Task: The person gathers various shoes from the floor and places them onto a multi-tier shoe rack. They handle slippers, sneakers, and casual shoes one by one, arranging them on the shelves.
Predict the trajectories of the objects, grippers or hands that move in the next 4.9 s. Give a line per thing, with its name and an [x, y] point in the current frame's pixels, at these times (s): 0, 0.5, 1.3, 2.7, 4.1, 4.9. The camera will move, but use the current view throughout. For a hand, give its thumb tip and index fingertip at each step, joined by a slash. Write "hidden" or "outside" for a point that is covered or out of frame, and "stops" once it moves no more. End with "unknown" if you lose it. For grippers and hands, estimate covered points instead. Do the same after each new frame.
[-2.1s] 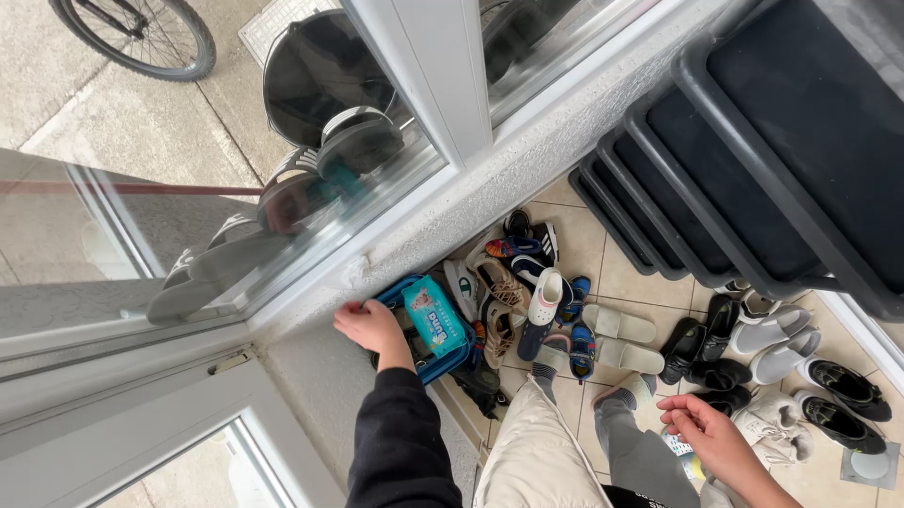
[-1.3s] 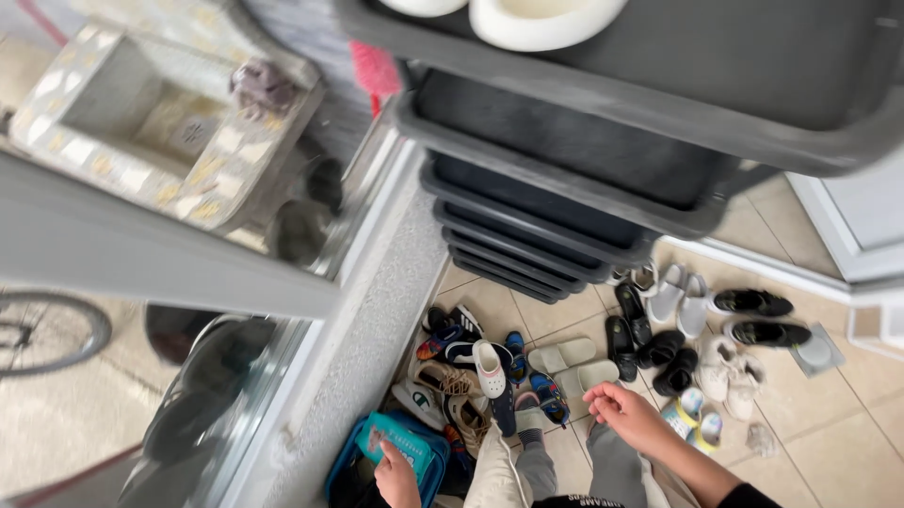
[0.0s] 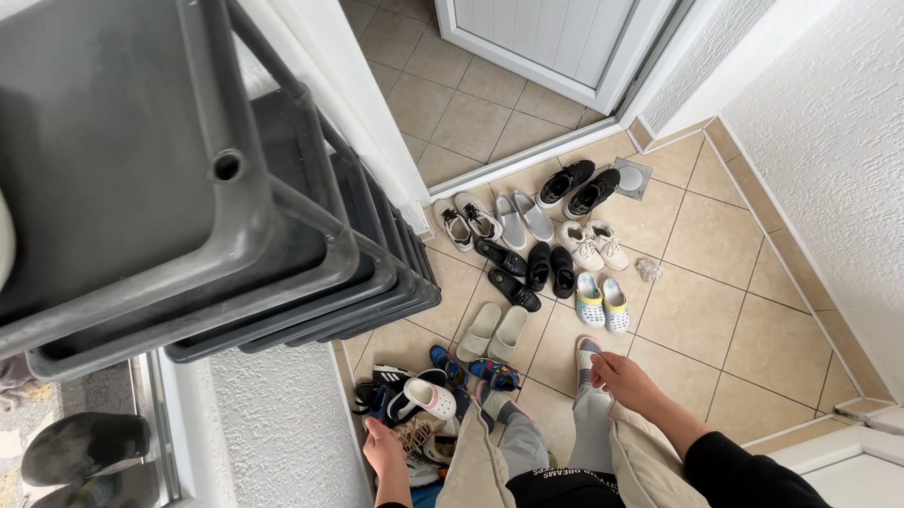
left hand: [367, 419]/[390, 438] [432, 392]/[458, 415] [486, 349]/[513, 372] [486, 318]/[492, 314] [521, 243]/[523, 240] [525, 231]/[523, 226]
right hand: [594, 356]/[594, 382] [666, 337]/[657, 349] [695, 289]/[694, 313] [619, 293]/[614, 303] [547, 297]/[540, 296] [543, 292]/[545, 295]

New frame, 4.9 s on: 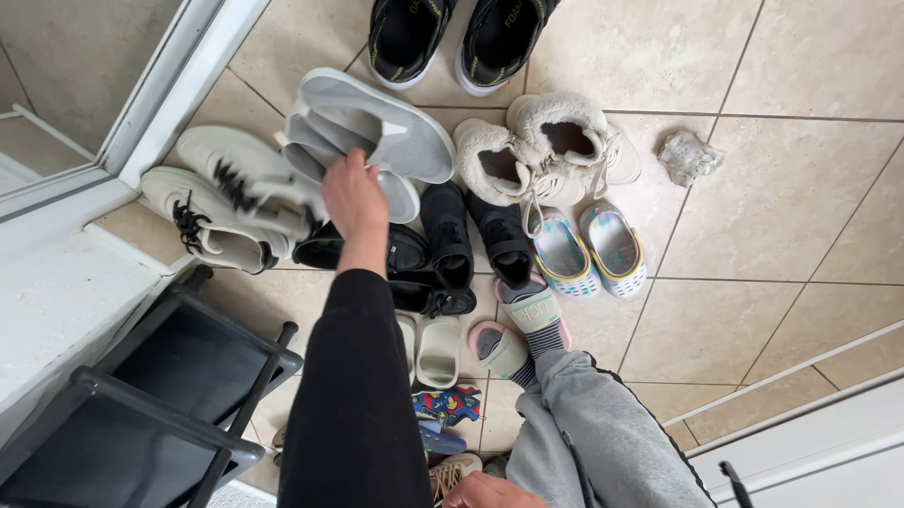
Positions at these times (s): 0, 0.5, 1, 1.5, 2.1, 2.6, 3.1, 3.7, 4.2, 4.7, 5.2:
grey slip-on shoe: [346, 167] [388, 289] outside outside hidden hidden hidden hidden hidden hidden hidden
grey slip-on shoe: [379, 124] [377, 226] outside hidden hidden hidden hidden hidden hidden hidden hidden
left hand: [376, 169]/[366, 160] [372, 274]/[358, 264] outside outside unknown
right hand: [446, 505]/[452, 507] [492, 505]/outside outside unknown

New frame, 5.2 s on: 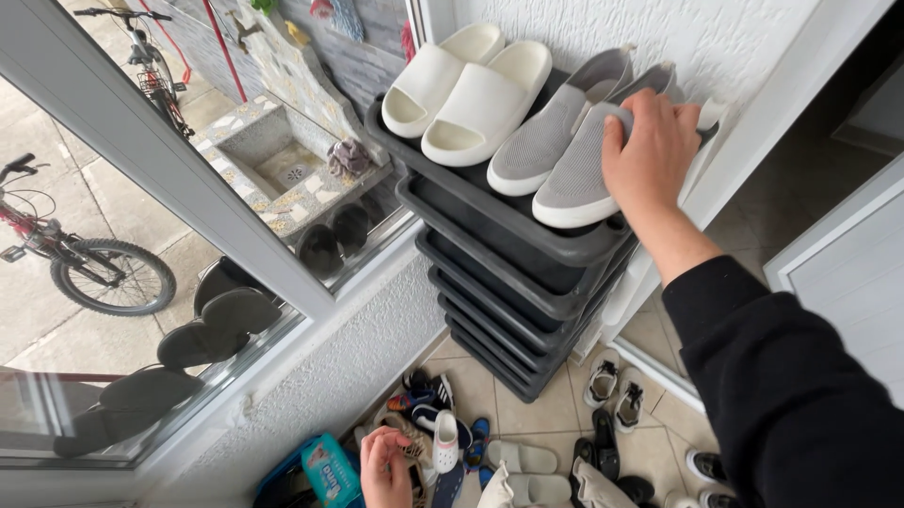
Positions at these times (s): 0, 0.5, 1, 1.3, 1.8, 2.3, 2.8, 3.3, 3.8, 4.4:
grey slip-on shoe: [600, 158] [621, 165] stops
left hand: [391, 452]/[408, 444] [435, 441]/[444, 439] [541, 452]/[541, 458] [590, 449]/[588, 456] [641, 459]/[617, 464] [652, 437]/[641, 464] [628, 433]/[628, 446] [595, 427]/[596, 434] [589, 413]/[596, 411] [583, 417]/[582, 412]
right hand: [612, 117]/[625, 119] [716, 184]/[709, 174] [798, 454]/[787, 442] outside outside outside outside outside [610, 500]/[604, 495] [603, 504]/[597, 497]

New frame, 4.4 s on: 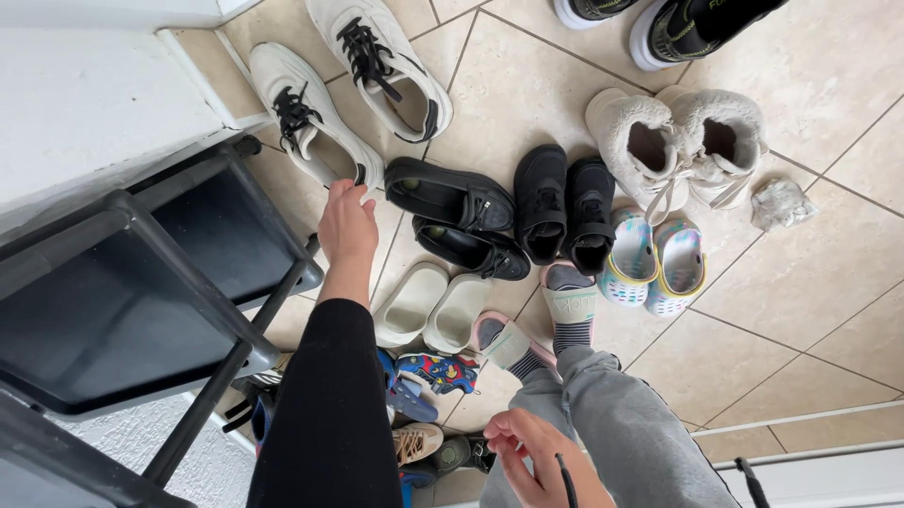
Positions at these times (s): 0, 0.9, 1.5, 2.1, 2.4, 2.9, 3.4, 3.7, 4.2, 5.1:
white sneaker with black laces: [314, 119] [352, 284] outside hidden hidden hidden hidden hidden hidden hidden
left hand: [368, 203]/[361, 190] [337, 328]/[345, 311] outside unknown
right hand: [509, 441]/[491, 438] [529, 497]/[518, 488] outside unknown

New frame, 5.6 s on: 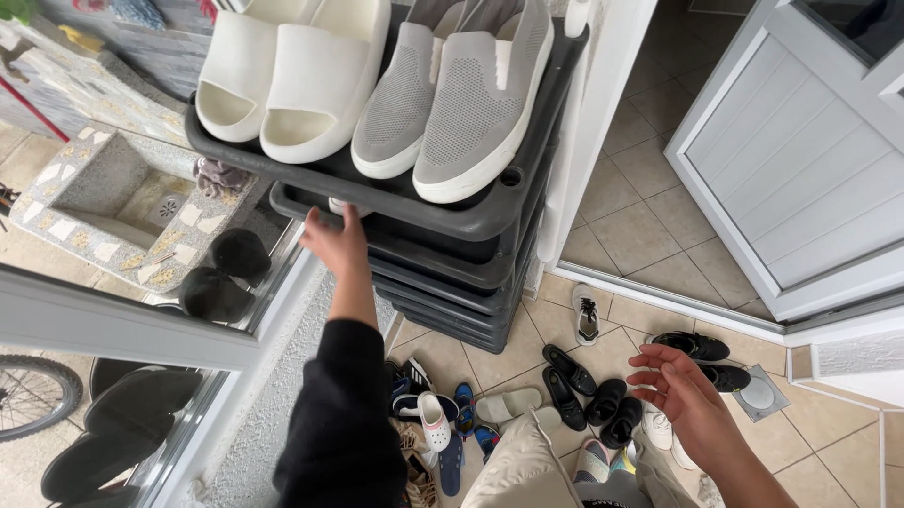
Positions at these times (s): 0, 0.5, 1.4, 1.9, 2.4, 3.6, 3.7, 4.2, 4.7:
white sneaker with black laces: [585, 315] [585, 315] [585, 315] [585, 315] [585, 315] [601, 334] [604, 341] [622, 368] [667, 406]
left hand: [348, 203]/[315, 212] [448, 386]/[445, 392] [572, 356]/[579, 357] [591, 353]/[595, 351] [578, 357]/[583, 359] [602, 347]/[602, 350] [606, 342]/[606, 346] [621, 373]/[620, 377] [666, 401]/[667, 414]
right hand: [667, 367]/[643, 351] [694, 384]/[675, 369] [676, 418]/[662, 410] [659, 408]/[649, 402] [604, 447]/[593, 445] [604, 434]/[594, 429] [600, 436]/[591, 433] [611, 449]/[620, 445] [655, 434]/[696, 416]

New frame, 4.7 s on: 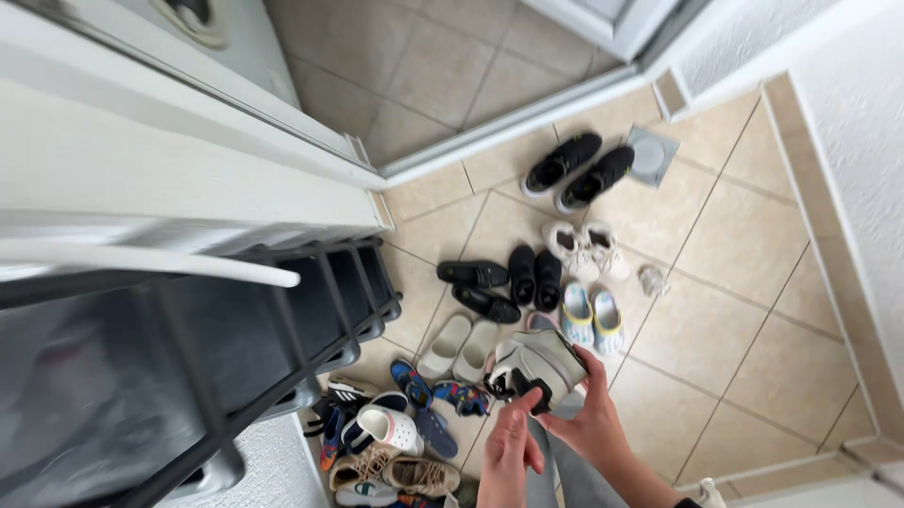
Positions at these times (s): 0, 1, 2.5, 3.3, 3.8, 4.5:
white sneaker with black laces: [537, 370] [545, 491] outside outside outside outside
left hand: [519, 407]/[539, 391] outside outside outside outside outside
right hand: [543, 415]/[575, 348] outside/[572, 436] outside outside outside outside

